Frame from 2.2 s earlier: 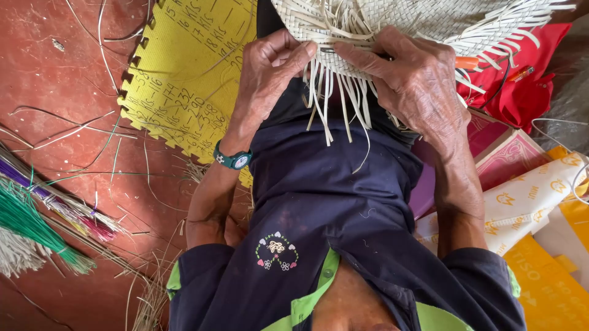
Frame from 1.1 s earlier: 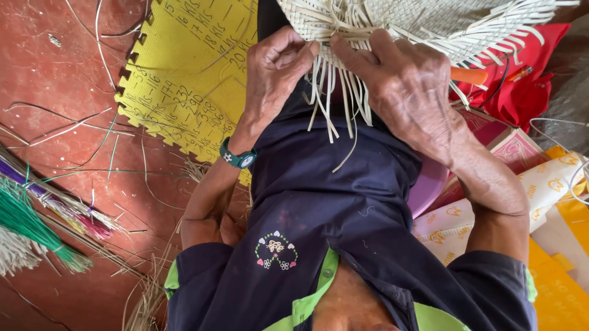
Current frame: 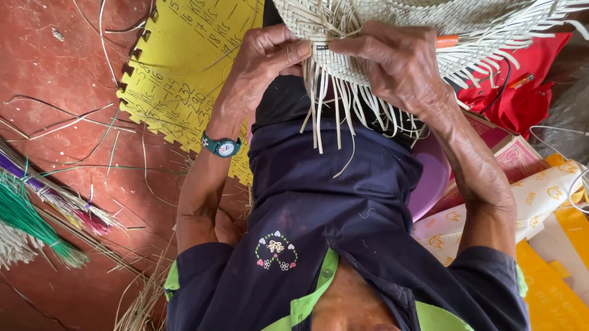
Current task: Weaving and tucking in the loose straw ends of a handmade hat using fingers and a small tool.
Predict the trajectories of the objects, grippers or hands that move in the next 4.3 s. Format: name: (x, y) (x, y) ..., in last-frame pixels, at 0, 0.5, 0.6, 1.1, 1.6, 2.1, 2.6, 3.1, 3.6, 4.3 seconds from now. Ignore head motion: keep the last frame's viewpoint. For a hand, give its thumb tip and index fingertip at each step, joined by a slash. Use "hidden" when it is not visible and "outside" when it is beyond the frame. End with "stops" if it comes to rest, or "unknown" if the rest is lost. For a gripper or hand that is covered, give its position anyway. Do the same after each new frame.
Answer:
woven straw hat: (410, 15) (411, 14) (412, 15) (413, 19) (409, 12) (411, 13) (506, 38) (505, 28) (496, 26) (373, 35)
orange-handled metal weaving tool: (444, 41) (444, 43) (445, 46) (449, 67) (460, 33) (456, 33) (489, 25) hidden hidden hidden
left hand: (310, 49)/(309, 52) (309, 51)/(304, 58) (304, 55)/(302, 59) (306, 55)/(304, 63) (311, 57)/(302, 72) (316, 60)/(314, 64) (283, 47)/(328, 26) (328, 19)/(335, 5) (323, 6)/(298, 14) unknown
right hand: (388, 47)/(336, 45) (379, 40)/(328, 43) (367, 38)/(327, 38) (372, 46)/(327, 41) (384, 43)/(333, 49) (371, 40)/(333, 49) (387, 5)/(364, 19) outside outside outside

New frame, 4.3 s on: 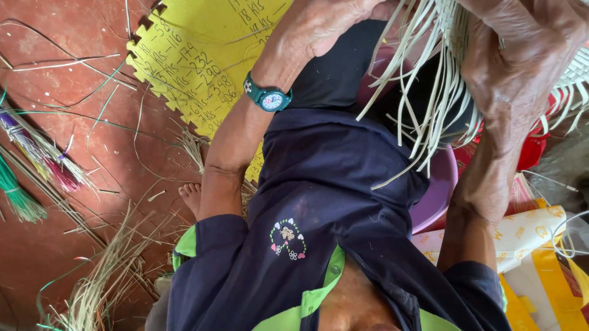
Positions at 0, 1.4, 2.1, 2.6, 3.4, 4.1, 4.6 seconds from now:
woven straw hat: (456, 32) (573, 61) (517, 36) (527, 34) (517, 35) stops
orange-handled metal weaving tool: hidden (561, 46) (507, 61) (517, 55) (511, 62) stops
right hand: (501, 4)/outside outside/(463, 25) (417, 22)/(414, 25) (422, 20)/(419, 20) (372, 55)/(421, 28) stops

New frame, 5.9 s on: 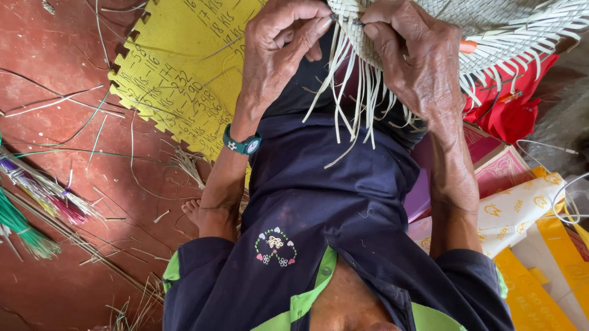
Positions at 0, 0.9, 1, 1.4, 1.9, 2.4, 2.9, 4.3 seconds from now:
woven straw hat: (465, 18) (464, 17) (463, 18) (470, 18) (473, 20) (478, 20) (477, 19) (475, 14)
orange-handled metal weaving tool: (467, 46) (467, 46) (467, 46) (466, 46) (466, 45) (372, 23) (373, 21) (476, 35)
left hand: (325, 24)/(329, 19) (331, 26)/(330, 13) (332, 24)/(329, 15) (341, 27)/(338, 18) (344, 28)/(343, 21) (345, 25)/(346, 23) (348, 23)/(346, 24) (341, 25)/(340, 22)
right hand: (371, 19)/(367, 21) (374, 19)/(371, 20) (374, 19)/(369, 21) (377, 18)/(375, 24) (379, 20)/(378, 24) stops

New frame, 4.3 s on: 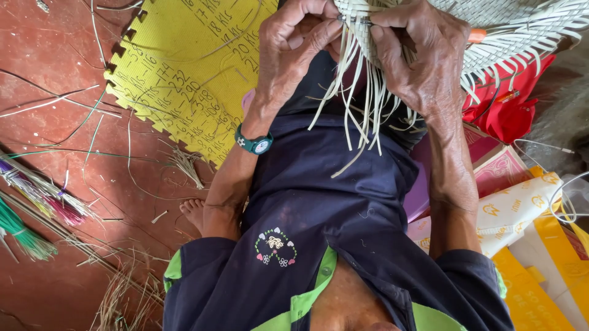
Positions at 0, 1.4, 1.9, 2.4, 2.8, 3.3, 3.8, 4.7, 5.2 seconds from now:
woven straw hat: (474, 15) (466, 14) (468, 13) (471, 15) (477, 13) (453, 15) (455, 16) (441, 19) (443, 23)
orange-handled metal weaving tool: (475, 36) (464, 34) (466, 34) (482, 44) (497, 49) (483, 57) (483, 57) (490, 69) (484, 74)
left hand: (340, 25)/(339, 22) (327, 25)/(331, 17) (339, 26)/(330, 19) (341, 36)/(321, 16) (341, 19)/(341, 5) (361, 31)/(353, 46) (363, 17)/(301, 30) (364, 41)/(343, 61) (352, 34)/(300, 38)
right hand: (380, 20)/(379, 25) (373, 18)/(369, 29) (375, 19)/(369, 27) (386, 21)/(372, 22) (390, 31)/(374, 18) (391, 35)/(364, 17) (381, 37)/(370, 23) (407, 48)/(367, 35) (393, 47)/(386, 42)

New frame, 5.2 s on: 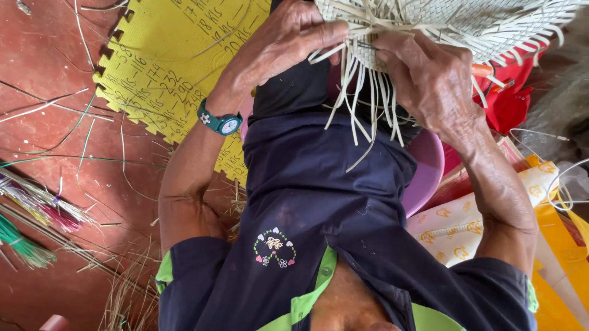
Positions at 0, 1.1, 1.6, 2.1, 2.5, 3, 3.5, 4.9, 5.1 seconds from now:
woven straw hat: (437, 18) (417, 14) (425, 28) (442, 11) (461, 9) outside outside outside outside
orange-handled metal weaving tool: (480, 70) (498, 29) (488, 39) (477, 49) (486, 33) (470, 31) (461, 39) (488, 50) (489, 50)
left hand: (345, 32)/(292, 37) (357, 41)/(331, 66) (328, 27)/(297, 38) (327, 34)/(310, 39) (331, 32)/(310, 41) (317, 50)/(320, 48) (329, 35)/(312, 47) (327, 30)/(315, 45) (324, 30)/(315, 43)
right hand: (387, 44)/(380, 39) (368, 40)/(373, 37) (554, 25)/(544, 35) (359, 30)/(367, 14) (359, 29)/(378, 23) (368, 27)/(365, 27) (364, 18)/(361, 6) (392, 33)/(409, 33) (390, 38)/(406, 38)

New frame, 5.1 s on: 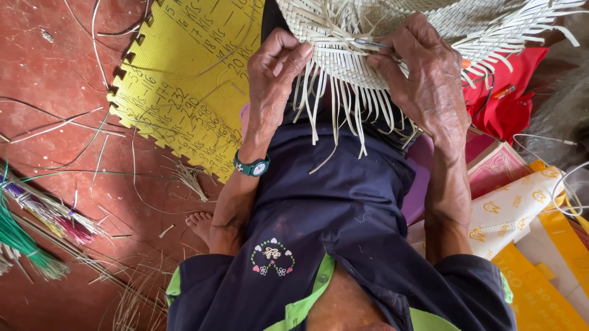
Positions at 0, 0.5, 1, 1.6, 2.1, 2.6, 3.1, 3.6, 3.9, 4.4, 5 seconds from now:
woven straw hat: (391, 17) (449, 16) (440, 18) (414, 23) (412, 27) (427, 23) (553, 12) outside outside outside outside
orange-handled metal weaving tool: (465, 63) (444, 33) (434, 43) (460, 74) (451, 80) (472, 67) (424, 41) (376, 15) (394, 22) (424, 35) (424, 48)
left hand: (309, 50)/(302, 61) (311, 51)/(301, 62) (307, 46)/(302, 63) (311, 50)/(300, 73) (313, 54)/(307, 67) (324, 59)/(325, 58) (510, 81)/(469, 85) (360, 21)/(365, 21) (369, 40)/(381, 9) (397, 39)/(407, 30) (422, 59)/(396, 79)
right hand: (372, 54)/(387, 53) (324, 48)/(342, 33) (331, 41)/(352, 42) (362, 59)/(337, 53) (348, 66)/(337, 57) (349, 70)/(345, 56) (486, 64)/(498, 63) (395, 51)/(399, 26) (449, 73)/(421, 32) (488, 61)/(456, 39) (476, 70)/(450, 50)

